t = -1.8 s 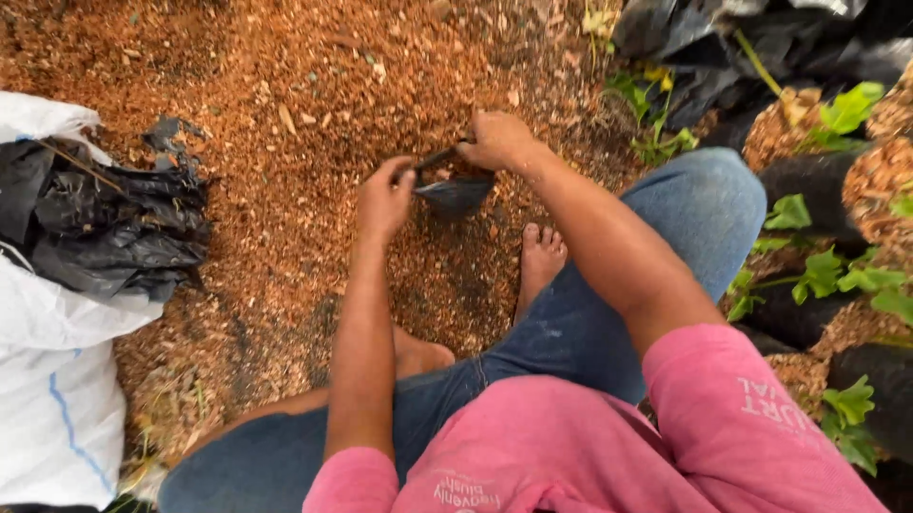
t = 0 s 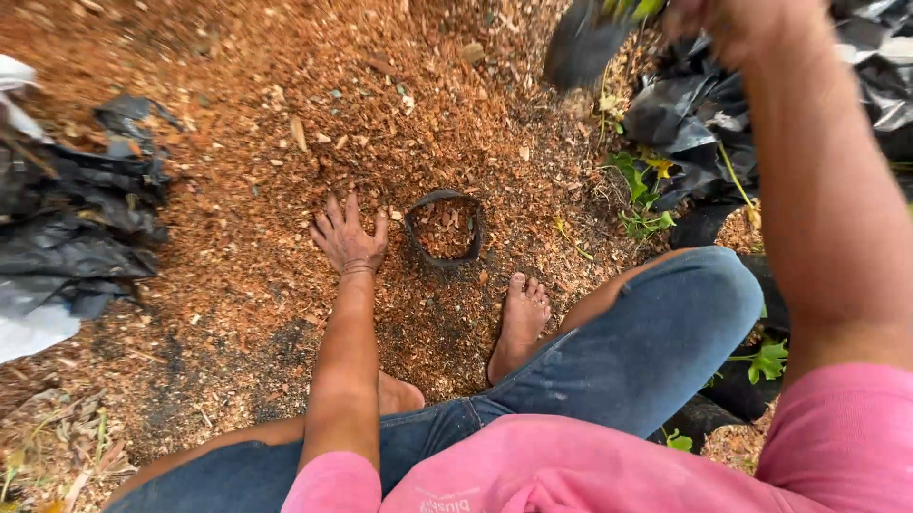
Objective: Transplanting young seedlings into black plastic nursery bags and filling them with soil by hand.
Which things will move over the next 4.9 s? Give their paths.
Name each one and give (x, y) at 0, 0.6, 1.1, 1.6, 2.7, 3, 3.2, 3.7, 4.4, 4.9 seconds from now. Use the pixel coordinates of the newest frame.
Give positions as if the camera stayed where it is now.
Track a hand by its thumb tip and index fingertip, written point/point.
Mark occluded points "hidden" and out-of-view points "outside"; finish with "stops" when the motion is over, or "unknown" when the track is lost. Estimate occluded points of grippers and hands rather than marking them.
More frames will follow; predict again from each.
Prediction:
large-leafed seedling: hidden (356, 215) (325, 221) (345, 213) (409, 226) (425, 211) (430, 213) (412, 219) (345, 243) (330, 260)
long-stemmed seedling: hidden (397, 146) (374, 151) (366, 168) (435, 169) (455, 163) (464, 164) (478, 163) (522, 154) (566, 145)
left hand: (374, 213)/(351, 195) (471, 258)/(457, 229) (389, 228)/(406, 220) (400, 228)/(419, 241) (460, 271)/(449, 245) (440, 248)/(447, 235) (460, 266)/(457, 248) (447, 267)/(446, 249) (415, 251)/(412, 238) (385, 250)/(378, 238)

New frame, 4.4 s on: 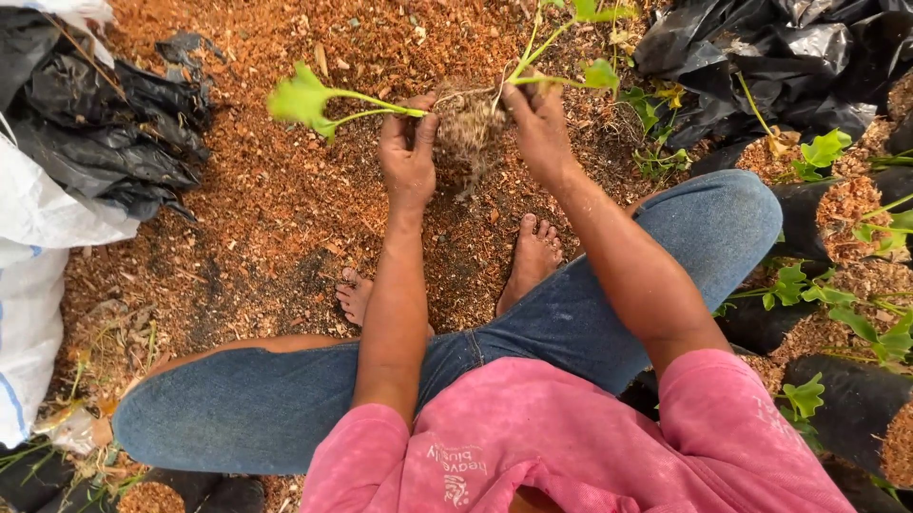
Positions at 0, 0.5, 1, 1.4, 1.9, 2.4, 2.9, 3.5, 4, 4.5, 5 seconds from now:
large-leafed seedling: (374, 105) (360, 119) (426, 66) (473, 88) (473, 88) (478, 80) (572, 51) (526, 37) (524, 27) (464, 41) (512, 51)
long-stemmed seedling: (539, 60) (585, 62) (658, 64) stops
small seedling with bare roots: (659, 162) (659, 162) (659, 162) (659, 162) (659, 162) (676, 149) (578, 92) (551, 76) (537, 62) (581, 74) (549, 66)
left hand: (435, 119)/(432, 103) (409, 115)/(403, 101) (461, 117)/(465, 93) (504, 139)/(507, 129) (506, 134)/(505, 124) (496, 136)/(495, 133) (580, 117)/(570, 98) (560, 94)/(560, 82) (552, 90)/(544, 80) (500, 73)/(515, 99) (555, 143)/(556, 69)
right hand: (508, 89)/(502, 97) (543, 85)/(562, 72) (510, 116)/(524, 78) (821, 98)/(836, 97) (670, 165)/(658, 166) (686, 158)/(684, 159) (589, 114)/(605, 91) (594, 107)/(599, 99) (637, 127)/(677, 113) (590, 98)/(590, 96) (555, 102)/(560, 99)

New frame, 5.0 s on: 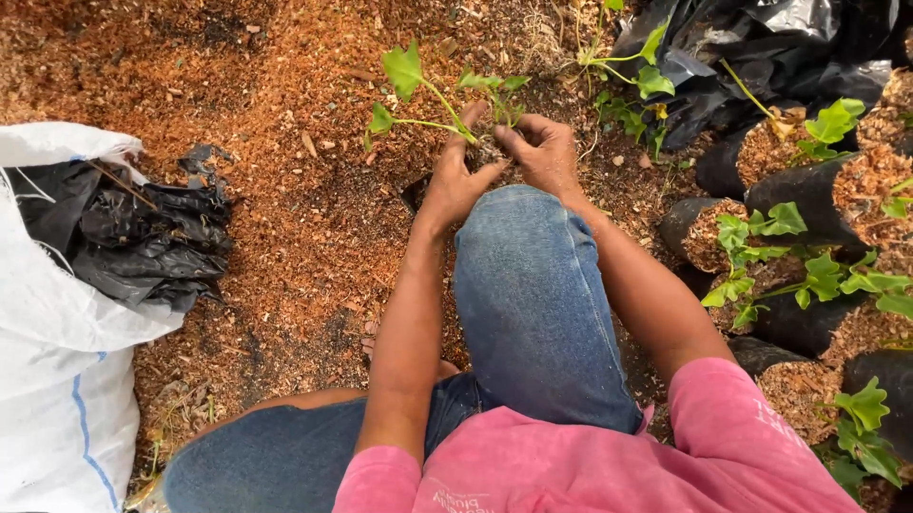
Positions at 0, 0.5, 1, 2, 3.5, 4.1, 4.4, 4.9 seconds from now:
black plastic nursery bag: (418, 194) (418, 194) (418, 194) (445, 192) stops
large-leafed seedling: (437, 105) (349, 96) (278, 124) (471, 110) (432, 235) (433, 233) (431, 230) (426, 218)
small seedling with bare roots: (498, 100) (459, 53) (385, 78) hidden (431, 212) (437, 245) stops
left hand: (498, 173)/(483, 108) (445, 122)/(442, 94) (417, 113)/(404, 99) (458, 189)/(449, 191) (443, 233)/(426, 222) (406, 199)/(416, 181) (405, 197)/(407, 195) (423, 223)/(438, 215)
right hand: (497, 134)/(503, 129) (458, 100)/(464, 104) (388, 122)/(406, 101) (493, 108)/(502, 106) (457, 214)/(453, 208) (461, 219)/(454, 219) (461, 220)/(451, 214) (461, 210)/(449, 208)

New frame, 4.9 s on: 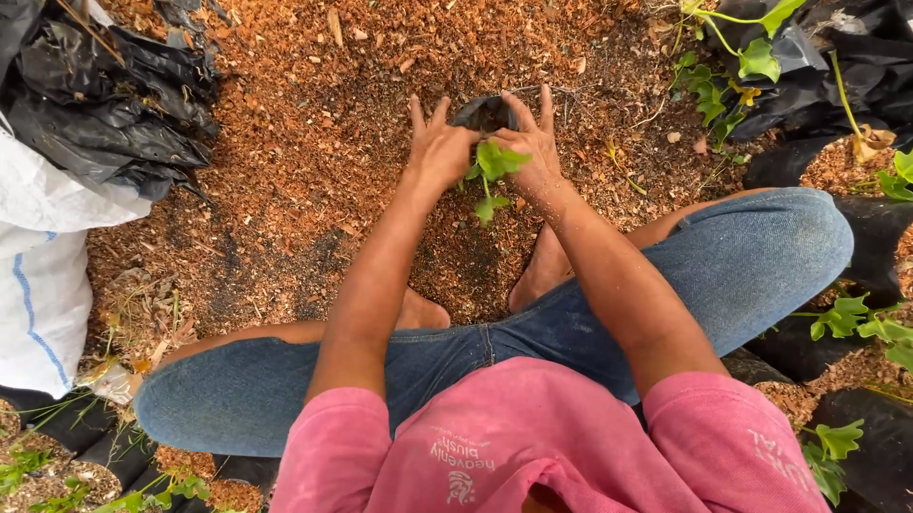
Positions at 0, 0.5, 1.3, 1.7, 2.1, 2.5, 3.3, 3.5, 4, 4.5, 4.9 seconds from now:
black plastic nursery bag: (482, 128) (477, 132) (482, 143) (485, 141) (478, 135) (483, 145) (470, 132) (477, 124) (475, 145) stops
large-leafed seedling: (492, 171) (487, 163) (516, 186) (516, 186) (516, 186) (515, 138) (500, 113) (510, 115) (474, 122) (463, 142) (448, 123)
small seedling with bare roots: (467, 184) (464, 178) (474, 185) (474, 185) (474, 185) (464, 102) (460, 98) (460, 97) (458, 94) (449, 104) (456, 103)
left hand: (456, 156)/(475, 150) (422, 80)/(394, 41) (492, 126)/(475, 105) (476, 106)/(486, 90) (454, 123)/(473, 113) (461, 151)/(433, 117) (455, 168)/(430, 124) (454, 145)/(442, 89) (466, 136)/(465, 112) (467, 142)/(462, 139) (463, 140)/(459, 130)
right hand: (497, 147)/(485, 142) (498, 156)/(482, 145) (500, 150)/(488, 132) (510, 137)/(498, 125) (497, 140)/(503, 162) (501, 129)/(500, 106) (509, 147)/(497, 133) (496, 144)/(501, 129) (493, 147)/(489, 121) (490, 147)/(489, 127) (488, 144)/(489, 130)

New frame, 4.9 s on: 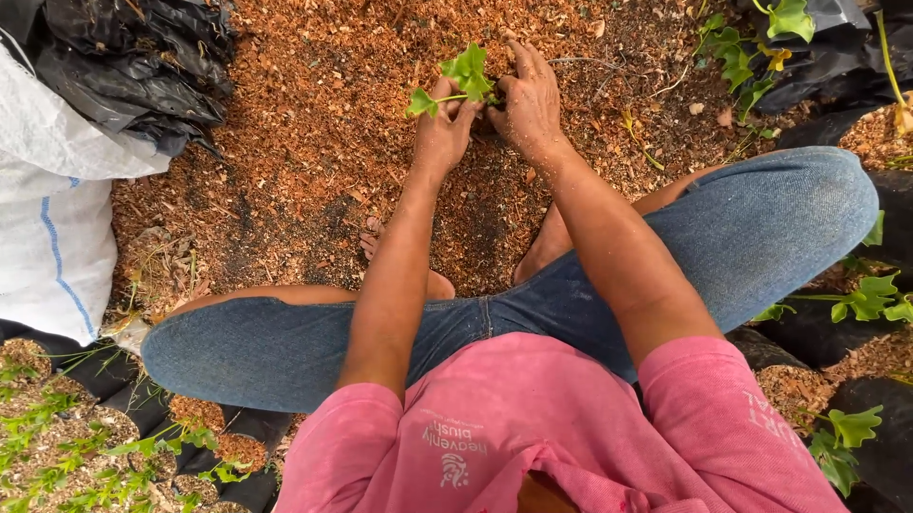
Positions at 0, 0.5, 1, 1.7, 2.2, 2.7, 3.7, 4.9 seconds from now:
black plastic nursery bag: (482, 111) (481, 110) (488, 97) (505, 94) (492, 95) (489, 100) (509, 96) (502, 103)
large-leafed seedling: (456, 83) (508, 81) (517, 57) (521, 64) (494, 53) (483, 96) (482, 136) (482, 136)
small seedling with bare roots: (468, 66) (478, 65) (483, 47) (492, 38) (483, 47) (475, 56) (473, 99) (473, 99)
left hand: (474, 104)/(471, 94) (420, 84)/(400, 82) (410, 137)/(414, 95) (478, 117)/(483, 135) (457, 105)/(459, 94) (463, 107)/(462, 84) (477, 19)/outside (450, 48)/(456, 38)
right hand: (501, 111)/(502, 97) (506, 104)/(523, 68) (510, 98)/(523, 82) (539, 57)/(523, 90) (540, 93)/(549, 88) (533, 100)/(539, 84) (536, 88)/(546, 60) (531, 129)/(526, 76)

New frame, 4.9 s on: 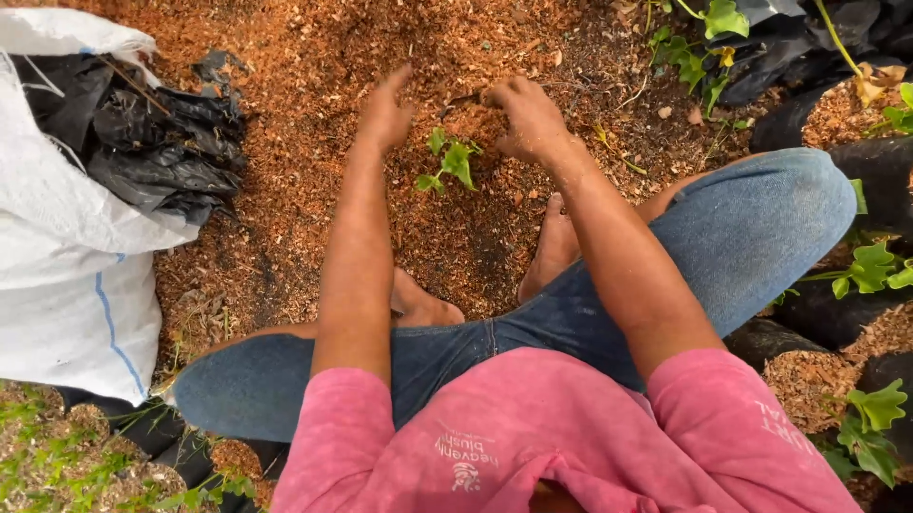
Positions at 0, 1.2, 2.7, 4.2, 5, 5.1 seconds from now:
black plastic nursery bag: (472, 133) (462, 137) (462, 136) (485, 117) stops
large-leafed seedling: (451, 165) (487, 101) (445, 126) (462, 124) (468, 110) (474, 125)
small seedling with bare roots: (438, 143) hidden (469, 90) (477, 77) (509, 99) (510, 118)
left hand: (414, 94)/(420, 85) (436, 139)/(428, 122) (412, 82)/(429, 83) (489, 139)/(467, 98) (492, 132)/(462, 92) (471, 138)/(457, 83)
right hand: (504, 151)/(490, 105) (463, 116)/(476, 88) (492, 146)/(487, 152) (515, 103)/(511, 108) (508, 114)/(516, 129) (497, 110)/(516, 136)

